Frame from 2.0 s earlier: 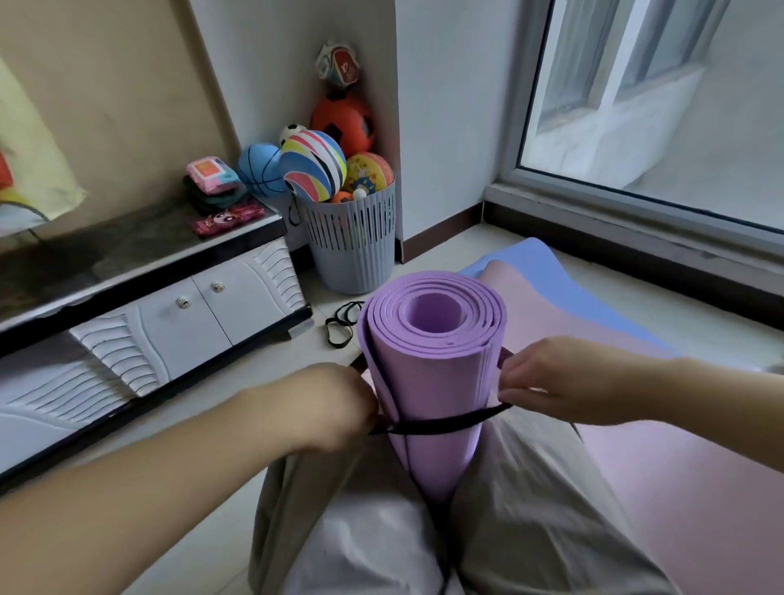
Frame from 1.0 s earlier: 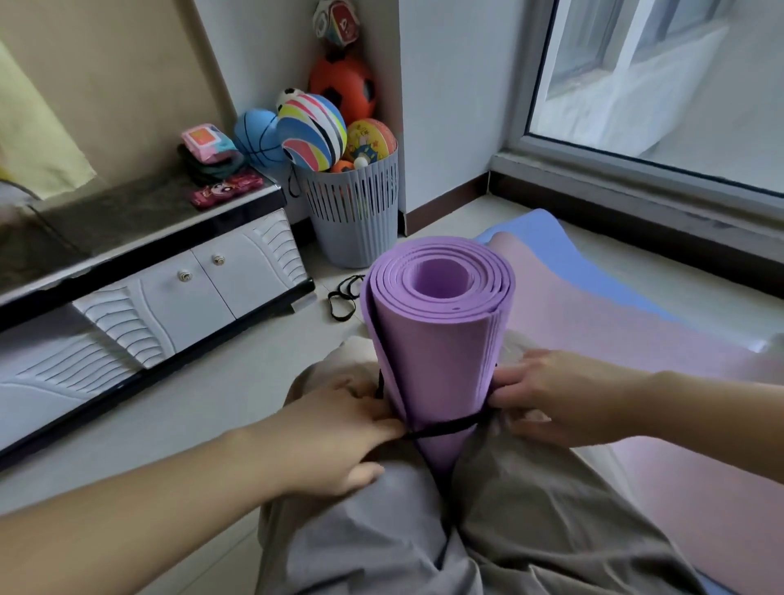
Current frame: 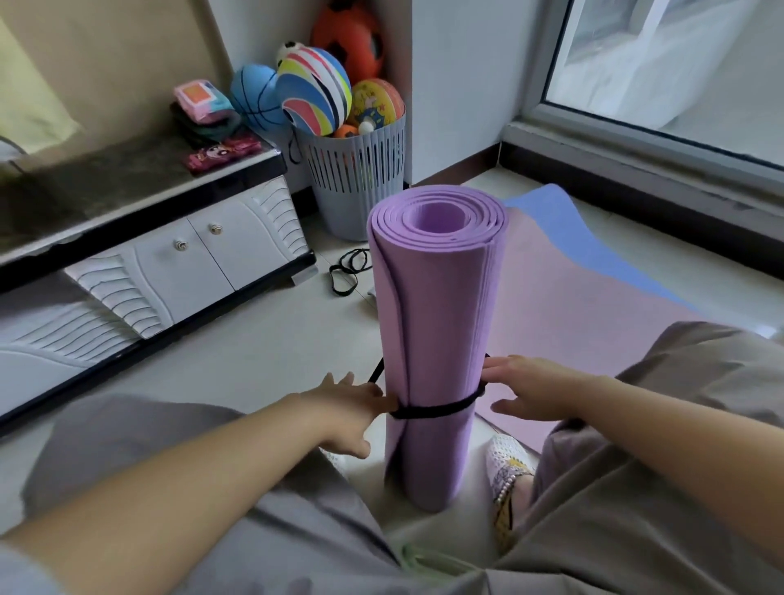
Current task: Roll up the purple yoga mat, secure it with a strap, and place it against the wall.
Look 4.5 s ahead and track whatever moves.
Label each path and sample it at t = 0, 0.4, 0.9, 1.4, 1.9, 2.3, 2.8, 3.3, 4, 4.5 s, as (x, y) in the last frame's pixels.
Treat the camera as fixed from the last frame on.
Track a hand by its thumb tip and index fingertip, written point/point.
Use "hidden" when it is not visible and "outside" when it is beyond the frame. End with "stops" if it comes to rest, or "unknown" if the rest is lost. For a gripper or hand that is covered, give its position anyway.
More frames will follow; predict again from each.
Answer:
purple yoga mat: (435, 346) (435, 348) (435, 340) (404, 324) (426, 312) (436, 311) (441, 331) (466, 309) (528, 169) (536, 101)
black elastic strap: (436, 411) (434, 436) (427, 421) (419, 394) (431, 391) (434, 372) (438, 390) (454, 376) (511, 234) (557, 36)
left hand: (364, 441)/(402, 403) (362, 463)/(402, 422) (389, 389)/(395, 383) (382, 375)/(386, 355) (399, 373)/(404, 348) (385, 317)/(400, 312) (441, 222)/(420, 227) (487, 128)/(501, 110) outside (555, 18)/outside
right hand: (491, 401)/(465, 390) (488, 436)/(465, 415) (457, 405)/(470, 411) (453, 363)/(444, 356) (440, 250)/(431, 183) (439, 255)/(454, 224) (469, 324)/(441, 235) (543, 279)/(534, 193) (645, 55)/outside (562, 88)/(570, 41)

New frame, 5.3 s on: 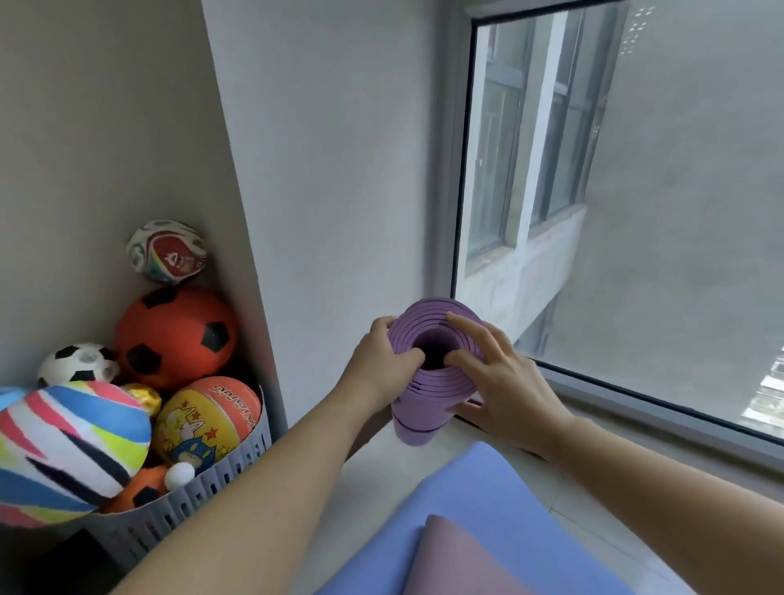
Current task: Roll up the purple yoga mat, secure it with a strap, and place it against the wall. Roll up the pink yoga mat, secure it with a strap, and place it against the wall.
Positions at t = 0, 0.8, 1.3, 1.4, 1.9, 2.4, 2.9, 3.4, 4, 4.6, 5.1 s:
purple yoga mat: (430, 380) (417, 295) (414, 289) (415, 286) (418, 279) (422, 364) stops
black elastic strap: (419, 431) (418, 363) (422, 348) (423, 346) (420, 343) (422, 334) stops
pink yoga mat: (459, 567) (459, 567) (459, 567) (459, 567) (459, 567) (459, 567) (459, 567) (459, 567) (459, 567) outside outside
left hand: (420, 348)/(406, 317) (419, 269)/(416, 250) (411, 263)/(411, 240) (414, 264)/(411, 238) (418, 268)/(415, 240) (414, 364)/(420, 354) (455, 459)/(459, 448) outside outside outside outside
right hand: (451, 409)/(442, 360) (426, 290)/(424, 264) (426, 275)/(426, 246) (431, 264)/(428, 242) (429, 267)/(425, 236) (433, 380)/(428, 374) (488, 501)/(478, 488) outside outside outside outside

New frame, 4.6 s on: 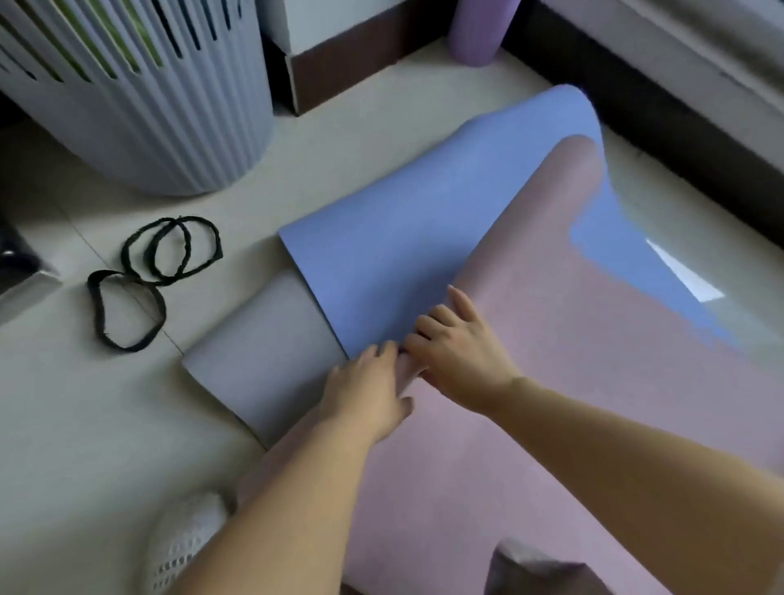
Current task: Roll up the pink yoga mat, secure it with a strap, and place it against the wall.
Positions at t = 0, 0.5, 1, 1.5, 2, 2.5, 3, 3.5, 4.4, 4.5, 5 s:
pink yoga mat: (527, 454) (524, 464) (537, 382) (585, 375) (568, 503) (553, 522) (513, 537) (488, 551) (483, 547) (486, 543) (489, 571)
left hand: (413, 392)/(394, 356) (434, 392)/(436, 371) unknown
right hand: (432, 353)/(422, 354) (520, 362)/(508, 360) unknown

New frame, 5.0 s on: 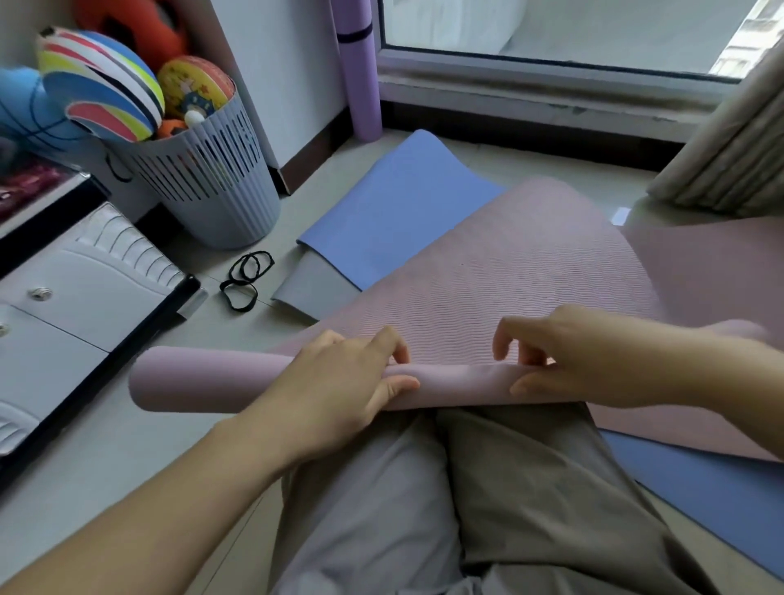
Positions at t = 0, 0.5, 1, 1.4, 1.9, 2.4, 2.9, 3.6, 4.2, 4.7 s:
pink yoga mat: (459, 362) (451, 354) (450, 334) (463, 340) (470, 388) (461, 364) (471, 381) (476, 375) (464, 364) (486, 403)
left hand: (418, 361)/(408, 347) (415, 350)/(399, 352) (411, 383)/(401, 360) (432, 394)/(413, 353) (440, 438)/(422, 398) (450, 408)/(429, 350) (409, 419)/(428, 378) (422, 415)/(454, 360) (416, 400)/(451, 348) (443, 441)/(474, 372)
right hand: (501, 380)/(486, 353) (470, 384)/(459, 356) (456, 335)/(446, 303) (484, 399)/(493, 341) (478, 448)/(483, 388) (464, 410)/(475, 357) (515, 434)/(485, 385) (493, 430)/(472, 372) (497, 438)/(466, 375) (507, 465)/(475, 390)

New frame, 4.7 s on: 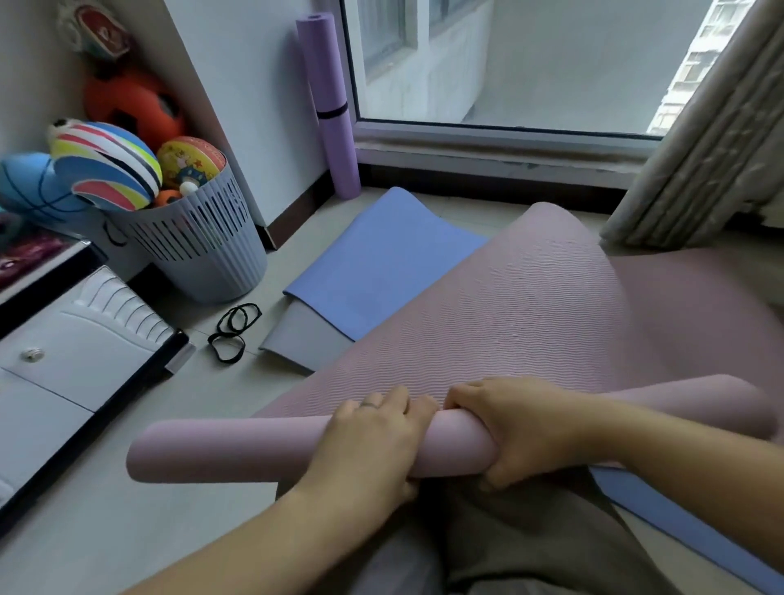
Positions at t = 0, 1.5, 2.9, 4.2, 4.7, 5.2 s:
pink yoga mat: (451, 423) (448, 407) (385, 277) (420, 418) (426, 329) (443, 426)
left hand: (417, 462)/(439, 396) (425, 446)/(439, 375) (332, 298)/(357, 212) (386, 453)/(405, 368) (396, 350)/(403, 262) (406, 464)/(434, 375)
right hand: (471, 477)/(441, 413) (467, 453)/(441, 393) (425, 310)/(397, 245) (457, 457)/(426, 384) (461, 341)/(433, 291) (474, 481)/(436, 405)

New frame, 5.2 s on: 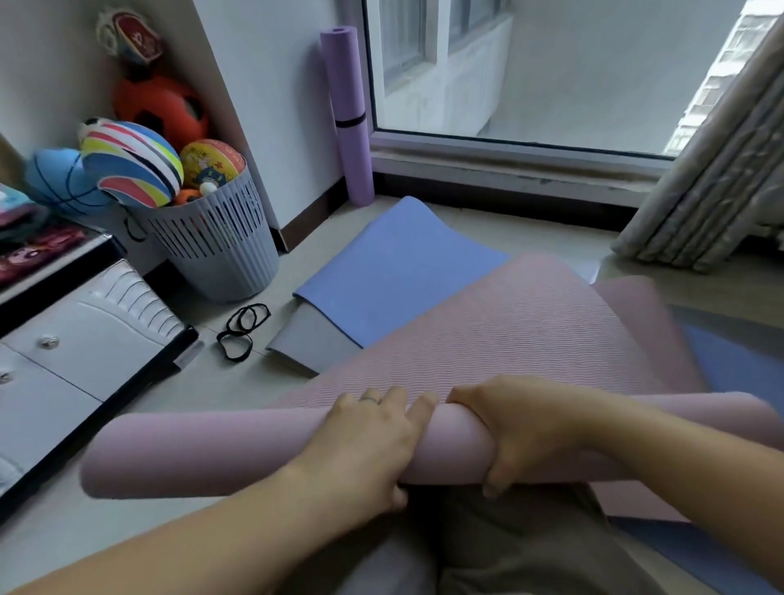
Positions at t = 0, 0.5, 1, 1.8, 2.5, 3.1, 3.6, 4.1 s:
pink yoga mat: (447, 432) (431, 410) (446, 410) (440, 435) (425, 308) (434, 441) (422, 411) (414, 348)
left hand: (408, 467)/(440, 380) (402, 440)/(428, 359) (417, 455)/(432, 374) (434, 479)/(442, 384) (391, 325)/(418, 248) (409, 484)/(425, 403) (399, 442)/(427, 343) (393, 371)/(414, 269)
right hand: (476, 487)/(441, 411) (442, 460)/(430, 391) (461, 453)/(436, 386) (446, 495)/(436, 410) (438, 339)/(432, 283) (451, 484)/(429, 404) (439, 453)/(421, 362) (433, 370)/(416, 315)

